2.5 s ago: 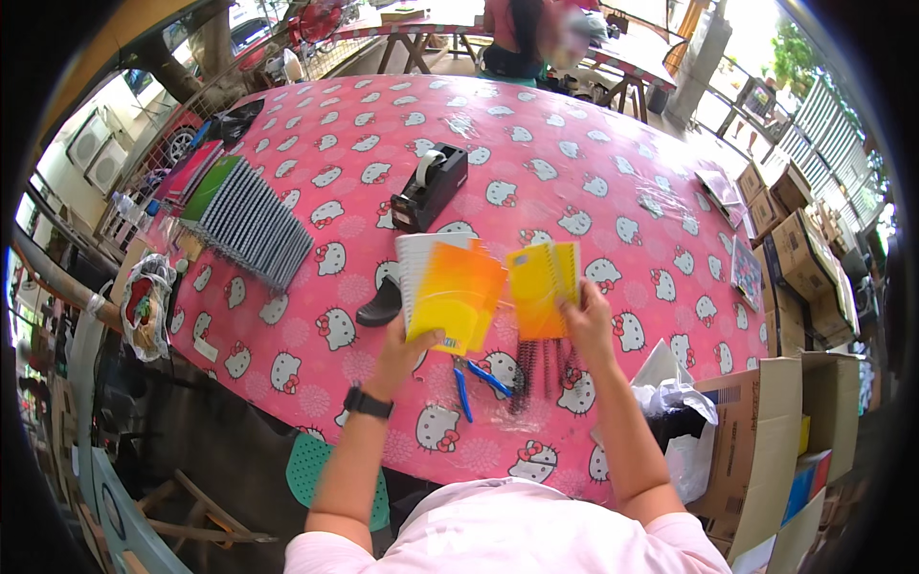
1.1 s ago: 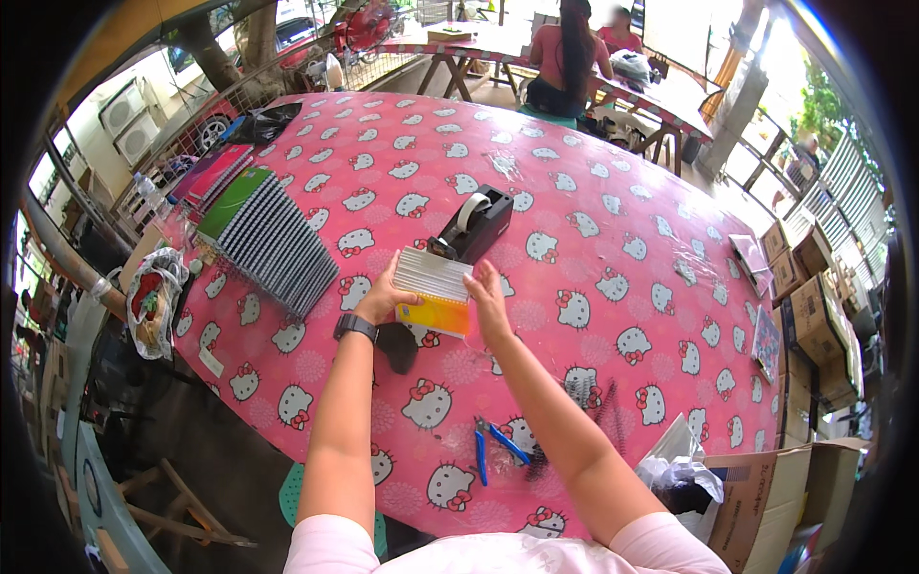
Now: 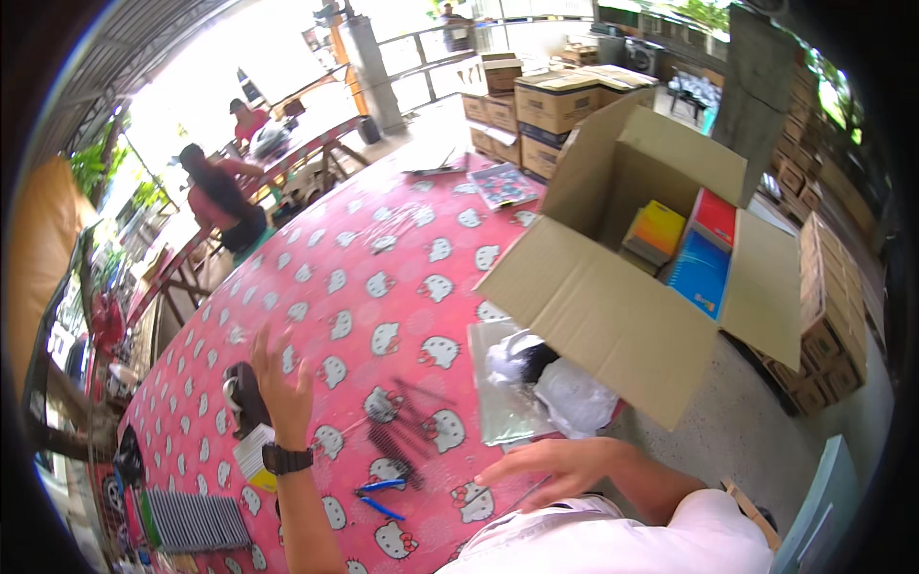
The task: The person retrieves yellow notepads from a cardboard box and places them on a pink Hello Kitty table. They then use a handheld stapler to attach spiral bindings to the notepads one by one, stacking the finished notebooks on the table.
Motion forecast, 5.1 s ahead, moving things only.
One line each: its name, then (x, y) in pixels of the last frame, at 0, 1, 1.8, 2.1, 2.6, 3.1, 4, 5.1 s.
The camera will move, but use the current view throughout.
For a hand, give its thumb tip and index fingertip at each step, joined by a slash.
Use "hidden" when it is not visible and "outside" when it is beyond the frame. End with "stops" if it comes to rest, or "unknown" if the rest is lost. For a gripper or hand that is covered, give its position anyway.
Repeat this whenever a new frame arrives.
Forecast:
bunch of yellow notepads: (656, 230) (669, 232) (672, 231) (672, 231) (673, 229) (685, 187) (368, 487) (305, 479)
left hand: (301, 367)/(286, 331) (675, 247)/(650, 258) (673, 249)/(638, 241) (672, 247)/(638, 239) (678, 234)/(653, 240) (679, 192)/(664, 193) (361, 507)/(369, 479) (307, 495)/(274, 492)
right hand: (528, 514)/(482, 480) (687, 367)/(702, 322) (692, 370)/(705, 326) unknown

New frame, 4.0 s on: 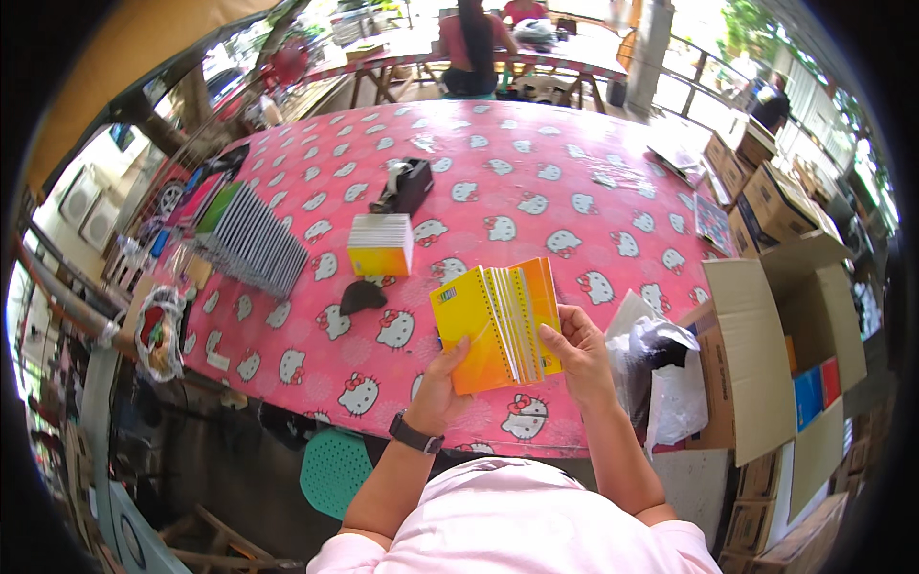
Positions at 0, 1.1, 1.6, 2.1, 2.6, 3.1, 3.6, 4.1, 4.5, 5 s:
bunch of yellow notepads: (495, 326) (405, 286) (377, 271) stops
bunch of yellow notepads: (791, 348) (791, 348) (791, 348) (791, 348) (791, 348) (784, 352) (768, 362) (774, 362) (777, 363) (768, 357)
small black curved tool: (362, 297) (362, 292) (339, 298) (330, 301) stops
left hand: (462, 340)/(484, 324) (380, 302)/(354, 278) (342, 298)/(314, 269) (378, 288)/(352, 259) (514, 200)/(520, 169) (787, 342)/(781, 328) (763, 368)/(742, 367) (776, 362)/(752, 362) (787, 363)/(762, 368) (769, 359)/(756, 355)
right hand: (541, 327)/(541, 307) (417, 301)/(427, 267) (396, 285)/(385, 246) (392, 290)/(422, 253) (611, 507)/(587, 444) (768, 443)/(790, 420) (760, 452)/(779, 427) (766, 454)/(787, 428) stops

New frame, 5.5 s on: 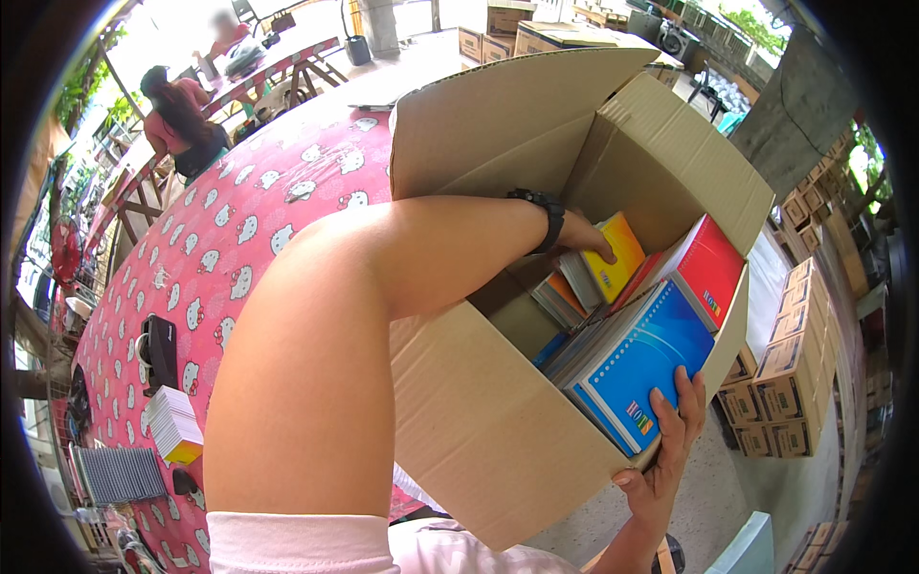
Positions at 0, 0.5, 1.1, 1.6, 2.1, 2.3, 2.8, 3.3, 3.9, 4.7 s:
bunch of yellow notepads: (607, 258) (635, 146) (228, 469) (220, 516) (257, 523) (244, 521) (230, 504) (202, 463) (200, 472) (200, 472)
small black curved tool: (185, 482) (185, 482) (185, 482) (185, 482) (185, 482) (185, 482) (185, 482) (185, 482) (181, 507) (180, 513)
left hand: (611, 265)/(589, 257) (620, 155)/(613, 139) (238, 479)/(253, 446) (249, 532)/(234, 509) (261, 527)/(240, 506) (256, 525)/(236, 508) (245, 510)/(209, 492) (214, 466)/(182, 455) (190, 494)/(181, 477) (136, 377)/(127, 354)
right hand: (605, 483)/(651, 396) (616, 463)/(657, 381) (253, 470)/(257, 430) (251, 449)/(243, 438) (259, 514)/(253, 498) (274, 522)/(244, 489) (261, 501)/(231, 463) (231, 478)/(212, 431) (315, 506)/(302, 474) (612, 421)/(642, 368)

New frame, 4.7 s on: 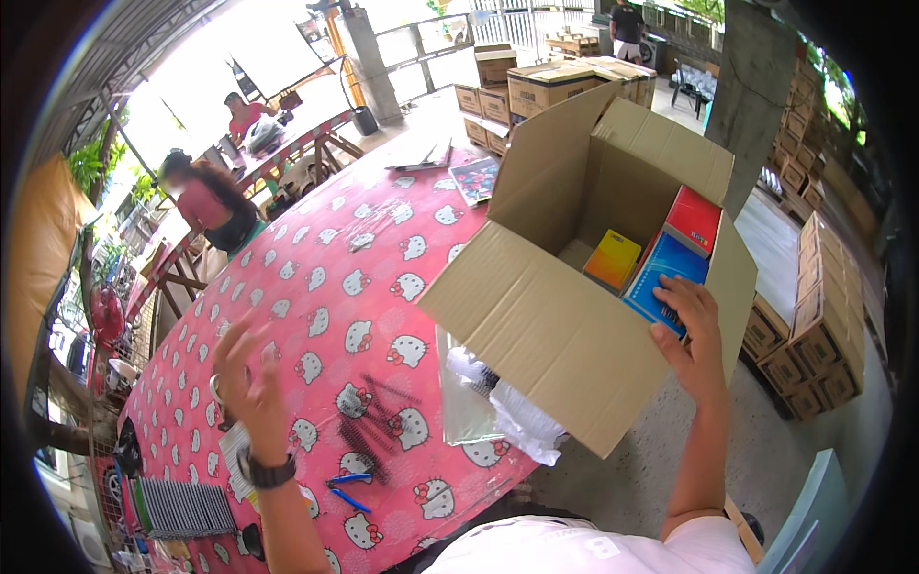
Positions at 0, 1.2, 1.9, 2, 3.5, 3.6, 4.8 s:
bunch of yellow notepads: (613, 258) (601, 282) (607, 268) (606, 266) (345, 525) (348, 525) (354, 524)
left hand: (264, 354)/(260, 331) (591, 250)/(596, 287) (609, 264)/(609, 275) (609, 261)/(608, 271) (332, 564)/(337, 530) (333, 565)/(337, 532) (364, 548)/(333, 526)
right hand: (653, 329)/(663, 291) (639, 369)/(639, 336) (645, 354)/(641, 325) (646, 353)/(642, 326) (336, 510)/(338, 467) (339, 505)/(343, 470) (340, 523)/(312, 513)

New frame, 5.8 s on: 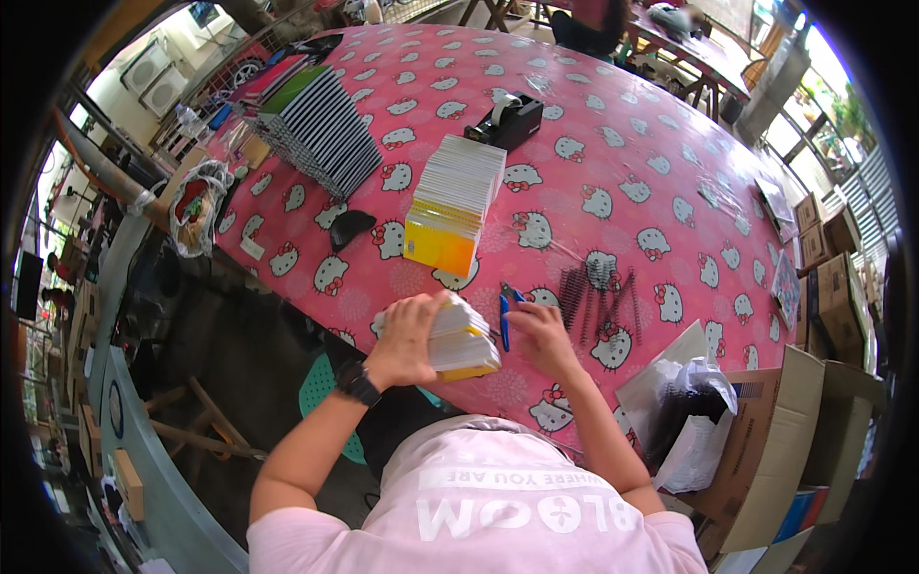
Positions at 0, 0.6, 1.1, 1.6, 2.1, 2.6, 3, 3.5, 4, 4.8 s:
bunch of yellow notepads: (451, 337) (402, 269) (420, 284) (420, 284) (417, 277) (434, 291) (435, 285) (427, 288) (396, 290) (400, 257)
left hand: (444, 371)/(445, 290) (396, 294)/(410, 267) (424, 326)/(372, 273) (406, 336)/(380, 274) (392, 331)/(379, 286) (378, 322)/(368, 281) (380, 321)/(378, 298) (379, 325)/(382, 308) (401, 324)/(381, 264) (405, 279)/(406, 232)
right hand: (515, 342)/(510, 320) (443, 303)/(475, 228) (453, 283)/(495, 243) (455, 290)/(490, 251) (455, 292)/(489, 255) (535, 279)/(523, 263) (530, 285)/(520, 271) (515, 282)/(508, 275) (487, 300)/(502, 271) (419, 285)/(484, 256)

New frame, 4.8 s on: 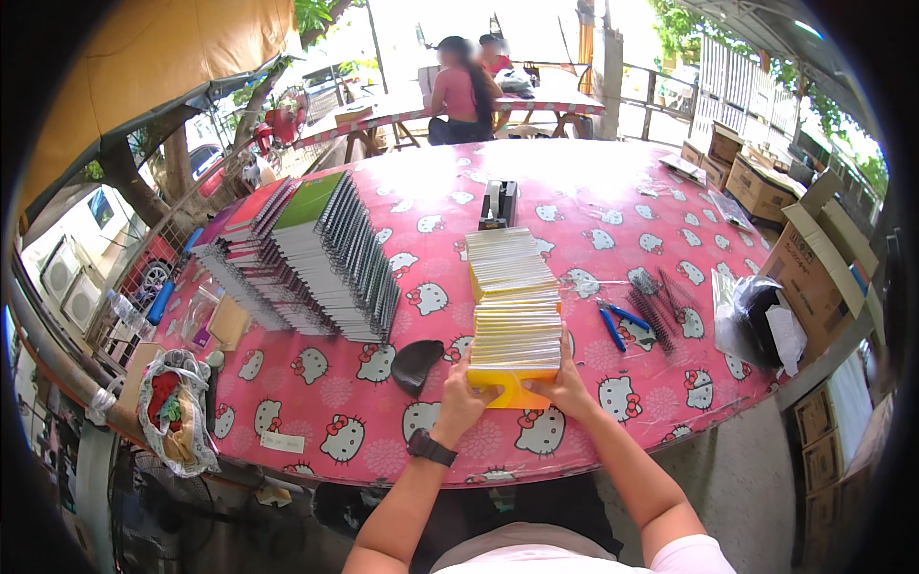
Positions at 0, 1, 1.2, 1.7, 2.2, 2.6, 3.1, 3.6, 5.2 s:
stack of green spiral notebooks: (339, 258) (339, 258) (339, 258) (358, 259) (350, 254) (350, 248) (338, 245) (337, 246) (305, 258)
stack of red spiral notebooks: (281, 258) (281, 258) (281, 258) (281, 258) (281, 258) (283, 261) (276, 258) (280, 255) (261, 264)
stack of purple spiral notebooks: (241, 267) (241, 267) (241, 267) (241, 267) (241, 267) (240, 272) (234, 270) (238, 267) (207, 258)
left hand: (501, 391)/(475, 345) (387, 362)/(360, 343) (368, 353)/(340, 337) (388, 349)/(361, 330) (308, 336)/(283, 336) (328, 324)/(278, 318) (320, 316)/(262, 312) (307, 315)/(254, 304) (239, 214)/(237, 215)
right hand: (525, 384)/(562, 325) (588, 341)/(594, 316) (469, 330)/(467, 302) (392, 288)/(389, 295) (386, 281)/(391, 286) (382, 275)/(380, 281) (369, 268)/(368, 277) (367, 273)/(372, 278) (783, 555)/(779, 548)

